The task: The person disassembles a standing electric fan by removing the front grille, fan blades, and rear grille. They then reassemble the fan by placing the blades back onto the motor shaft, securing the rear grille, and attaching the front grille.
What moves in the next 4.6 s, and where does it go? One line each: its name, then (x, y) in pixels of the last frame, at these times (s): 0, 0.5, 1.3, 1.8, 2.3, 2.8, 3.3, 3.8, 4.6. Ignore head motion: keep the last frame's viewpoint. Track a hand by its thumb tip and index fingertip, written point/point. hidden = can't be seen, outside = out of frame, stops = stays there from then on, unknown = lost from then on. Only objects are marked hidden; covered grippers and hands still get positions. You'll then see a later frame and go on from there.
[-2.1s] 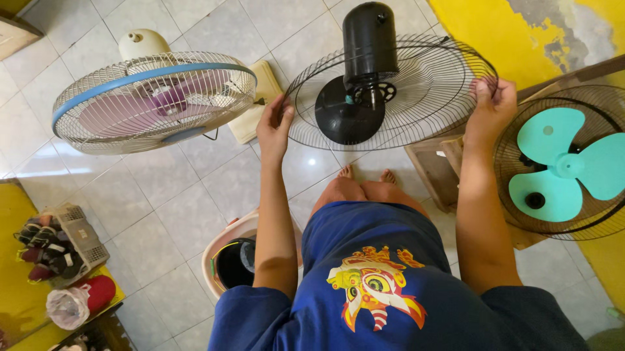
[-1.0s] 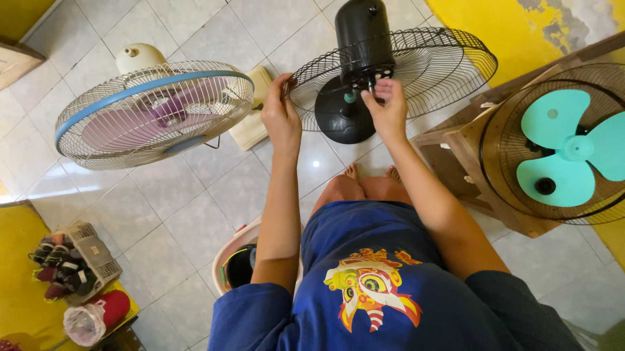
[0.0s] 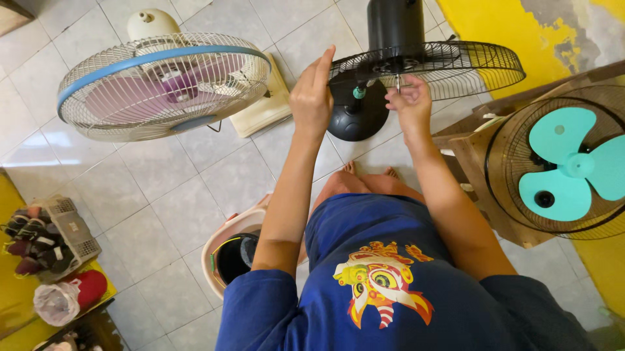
black wire rear fan grille: (420, 73) (419, 69) (418, 59) (409, 76) (407, 89) (389, 90) (374, 105) (369, 114) (374, 93)
black grille lock nut: (537, 160) (537, 160) (537, 160) (537, 160) (537, 160) (533, 176) (529, 190) (525, 203) (386, 110)
left hand: (317, 79)/(329, 48) (315, 79)/(323, 46) (311, 75)/(318, 44) (347, 111)/(324, 110) (389, 79)/(391, 84) (375, 79)/(379, 83) (374, 94)/(375, 99) (372, 102)/(365, 104) (359, 80)/(362, 86)
right hand: (394, 92)/(404, 78) (396, 89)/(404, 74) (390, 71)/(408, 55) (387, 79)/(402, 68) (393, 87)/(402, 76) (431, 122)/(446, 110) (556, 230)/(576, 231) (515, 200)/(530, 200) (384, 109)/(391, 102)

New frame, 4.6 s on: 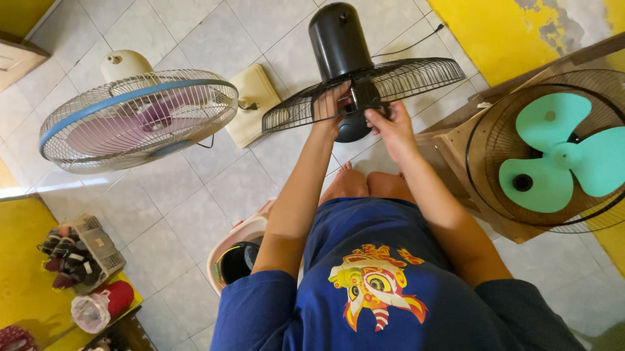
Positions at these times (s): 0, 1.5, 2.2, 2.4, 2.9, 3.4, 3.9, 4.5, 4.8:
black wire rear fan grille: (361, 94) (367, 91) (370, 96) (375, 98) (386, 86) (380, 96) (359, 99) (353, 89) (357, 87)
black grille lock nut: (375, 110) (357, 103) (358, 95) (362, 98) (372, 99) (376, 101) (375, 95) (376, 85) (377, 82)
left hand: (344, 83)/(348, 88) (345, 84)/(350, 82) (332, 151)/(331, 142) (309, 129)/(289, 106) (296, 103)/(303, 90) (295, 111)/(304, 88) (295, 104)/(301, 80) (308, 82)/(310, 68) (314, 82)/(315, 74)
right hand: (372, 110)/(379, 102) (346, 101)/(361, 86) (344, 88)/(358, 80) (351, 93)/(359, 88) (357, 90)/(368, 87) (361, 96)/(371, 82) (363, 92)/(370, 78) (365, 85)/(372, 67) (367, 82)/(373, 63)

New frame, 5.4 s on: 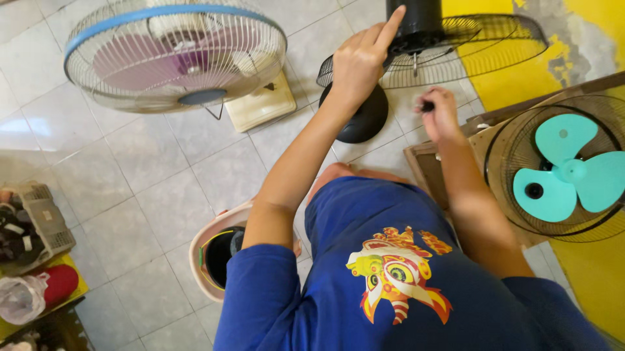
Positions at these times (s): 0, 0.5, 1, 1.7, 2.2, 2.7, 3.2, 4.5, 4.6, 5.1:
black wire rear fan grille: (435, 51) (446, 51) (449, 52) (440, 51) (450, 46) (451, 42) (451, 42) stops
black grille lock nut: (428, 105) (419, 84) (419, 73) (420, 59) (423, 56) stops
right hand: (429, 92)/(430, 88) (405, 88)/(429, 78) (404, 78)/(429, 67) (404, 64)/(429, 55) (414, 59)/(429, 60) (421, 51)/(414, 61) (437, 49)/(434, 57) (406, 70)/(429, 52) (413, 68)/(433, 63) (407, 70)/(436, 49)

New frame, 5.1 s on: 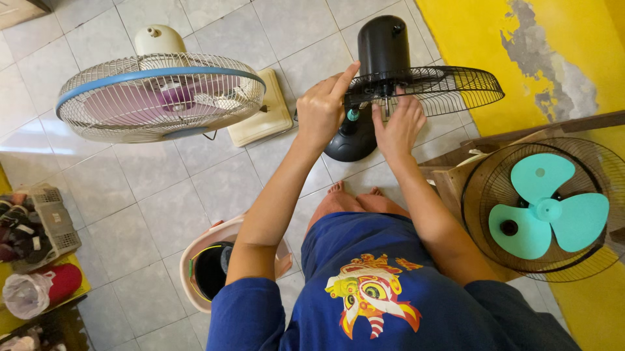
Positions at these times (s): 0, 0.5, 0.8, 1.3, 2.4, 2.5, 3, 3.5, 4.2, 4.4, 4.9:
black wire rear fan grille: (402, 94) (400, 96) (396, 100) (396, 108) (387, 119) stops
black grille lock nut: (387, 92) (387, 92) (382, 94) (386, 100) (374, 104) (376, 104) (376, 101) (377, 103) (402, 123) (435, 115) (435, 115)
left hand: (337, 91)/(356, 62) (336, 89)/(357, 61) (330, 93)/(352, 64) (335, 91)/(354, 66) (355, 117)/(366, 116) (358, 111)/(370, 108) (357, 104)/(363, 104) (356, 107)/(355, 107) (369, 121)/(375, 124) (411, 163)/(421, 168) (494, 239)/(494, 240)
right hand: (375, 106)/(402, 87) (381, 99)/(400, 90) (392, 99)/(400, 87) (393, 93)/(405, 93) (368, 104)/(387, 101) (368, 103)/(388, 101) (369, 101)/(386, 97) (366, 103)/(383, 105) (391, 128)/(401, 123) (435, 161)/(428, 162) (510, 243)/(505, 238)

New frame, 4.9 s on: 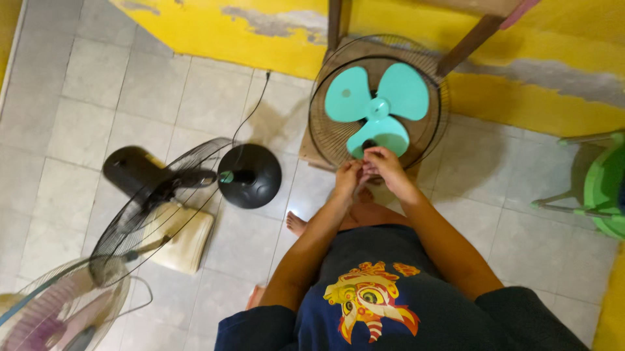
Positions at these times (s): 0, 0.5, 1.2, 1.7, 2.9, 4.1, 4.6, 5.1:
turquoise fan blade: (378, 108) (378, 108) (378, 107) (400, 100) (399, 130) (193, 236) (176, 214) (160, 208)
black round blade cap: (370, 146) (362, 141) (337, 135) (351, 133) hidden (365, 104) stops
left hand: (360, 160)/(364, 159) (370, 155)/(369, 140) (338, 142)/(339, 128) (348, 145)/(342, 126) (381, 145)/(381, 125) (169, 191)/(172, 188) (185, 178)/(185, 174) (150, 227)/(149, 218)
right hand: (369, 153)/(366, 151) (388, 136)/(402, 121) (404, 132)/(406, 128) (425, 132)/(426, 128) (423, 139)/(417, 127) (224, 218)/(217, 208) (210, 204)/(204, 193) (198, 199)/(196, 186)

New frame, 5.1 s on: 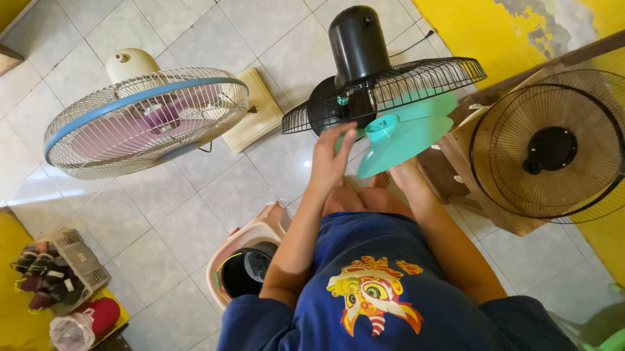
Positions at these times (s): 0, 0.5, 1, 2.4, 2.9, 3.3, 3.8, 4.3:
black wire rear fan grille: (383, 93) (383, 93) (380, 93) (379, 100) (389, 101) (413, 102) stops
turquoise fan blade: (393, 131) (387, 114) (386, 106) (377, 91) (386, 102) (401, 105) stops
left hand: (353, 134)/(353, 125) (344, 138)/(336, 124) (365, 91)/(368, 70) (385, 131)/(366, 89) (389, 125)/(372, 86) (434, 151)/(418, 114) (576, 205)/(573, 194) (537, 187)/(540, 176)
right hand: (391, 140)/(388, 125) (380, 138)/(383, 119) (372, 133)/(385, 115) (372, 116)/(382, 102) (394, 112)/(388, 107) (422, 152)/(433, 140) (540, 194)/(545, 188) (541, 193)/(546, 182)

